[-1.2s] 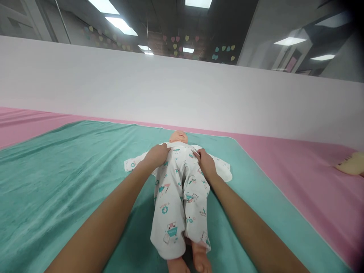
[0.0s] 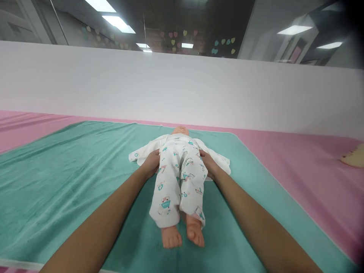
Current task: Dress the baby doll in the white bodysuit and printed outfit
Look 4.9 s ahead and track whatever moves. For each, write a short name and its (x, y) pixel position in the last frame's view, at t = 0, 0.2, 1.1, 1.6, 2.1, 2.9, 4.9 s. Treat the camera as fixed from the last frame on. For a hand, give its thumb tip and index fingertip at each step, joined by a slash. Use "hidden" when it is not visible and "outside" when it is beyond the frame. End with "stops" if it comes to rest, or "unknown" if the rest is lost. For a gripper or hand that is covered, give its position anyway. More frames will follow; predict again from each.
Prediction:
white printed baby pants: (180, 174) (182, 179) (182, 183) (182, 183) (183, 183) (179, 179) (177, 173)
left hand: (171, 158)/(172, 153) (172, 155)/(172, 152) (164, 152)/(166, 150) (165, 142)/(164, 146) (165, 154)/(164, 155) (170, 155)/(172, 153) unknown
right hand: (193, 158)/(195, 157) (193, 155)/(195, 156) (198, 151)/(196, 151) (197, 144)/(196, 148) (198, 153)/(197, 154) (192, 158)/(188, 154) (186, 172)/(185, 162)

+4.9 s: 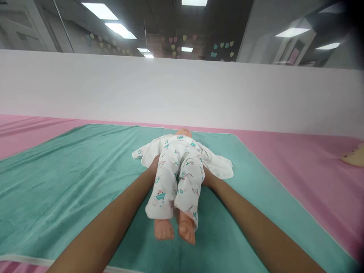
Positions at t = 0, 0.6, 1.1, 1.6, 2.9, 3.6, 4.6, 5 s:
white printed baby pants: (178, 174) (186, 169) (181, 176) (180, 178) (183, 178) (178, 179) (182, 195) (180, 189)

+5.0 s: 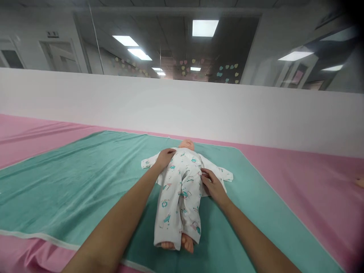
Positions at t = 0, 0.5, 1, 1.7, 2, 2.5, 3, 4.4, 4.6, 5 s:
white printed baby pants: (181, 192) (174, 192) (177, 189) (181, 192) (181, 192) (181, 192) (181, 192) (182, 197) (184, 196) (182, 200)
white printed baby jacket: (210, 166) (210, 166) (210, 166) (162, 158) (163, 170) (173, 166) (181, 163) (184, 164) stops
left hand: (173, 153)/(176, 152) (171, 155)/(170, 157) (170, 153)/(169, 155) (161, 155)/(160, 155) (172, 155)/(175, 154) (168, 158)/(168, 161) (170, 160)/(169, 162) (161, 228)/(167, 222) (171, 225)/(170, 225) (154, 240)/(168, 234)
right hand: (202, 176)/(200, 170) (199, 158)/(199, 156) (195, 158)/(199, 161) (203, 168)/(205, 167) (207, 166)/(213, 166) (211, 168)/(217, 172) (186, 165)/(186, 162) (181, 248)/(179, 236) (184, 238)/(184, 224) (178, 259)/(175, 252)

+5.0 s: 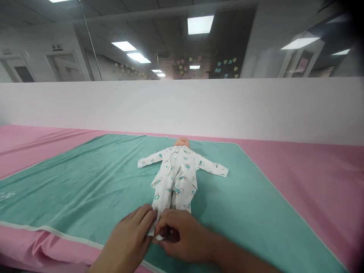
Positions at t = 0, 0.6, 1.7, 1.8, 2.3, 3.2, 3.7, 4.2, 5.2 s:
white printed baby pants: (174, 194) (174, 196) (174, 202) stops
left hand: (143, 230)/(156, 225) (173, 240)/(177, 224) (162, 236)/(162, 239) (158, 205)/(160, 202) (167, 177)/(168, 181) (166, 165)/(170, 172) (175, 148)/(175, 149) (176, 142)/(176, 144) (177, 146)/(176, 146)
right hand: (163, 246)/(160, 239) (179, 228)/(185, 223) (185, 192)/(187, 194) (187, 185)/(189, 177) (184, 183)/(181, 181) (182, 172)/(178, 171) (180, 147)/(183, 151) (179, 141)/(180, 146) (177, 146)/(178, 148)

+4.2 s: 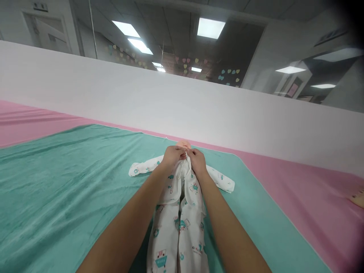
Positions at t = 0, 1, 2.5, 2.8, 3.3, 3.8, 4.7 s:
left hand: (186, 150)/(186, 153) (186, 154)/(186, 155) (184, 155)/(184, 153) (183, 155)/(184, 152) (183, 159)/(184, 157) (180, 169)/(182, 167) (187, 167)/(187, 169)
right hand: (189, 149)/(188, 155) (186, 155)/(186, 158) (189, 157)/(186, 157) (189, 159)/(186, 156) (183, 169)/(189, 165) (184, 171)/(193, 177) (189, 168)/(189, 176)

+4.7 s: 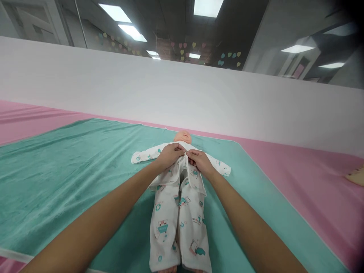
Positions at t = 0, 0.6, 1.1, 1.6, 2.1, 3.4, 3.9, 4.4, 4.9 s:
left hand: (185, 151)/(185, 153) (187, 152)/(184, 154) (181, 155)/(184, 154) (182, 154)/(183, 151) (182, 153)/(181, 153) (183, 165)/(183, 168) (183, 165)/(183, 169) (182, 167)/(183, 169) (180, 169)/(183, 166)
right hand: (187, 152)/(188, 160) (186, 157)/(186, 155) (185, 158)/(186, 154) (185, 157)/(187, 154) (186, 155)/(186, 153) (185, 165)/(185, 172) (185, 165)/(185, 174) (183, 172)/(185, 173) (185, 171)/(185, 172)

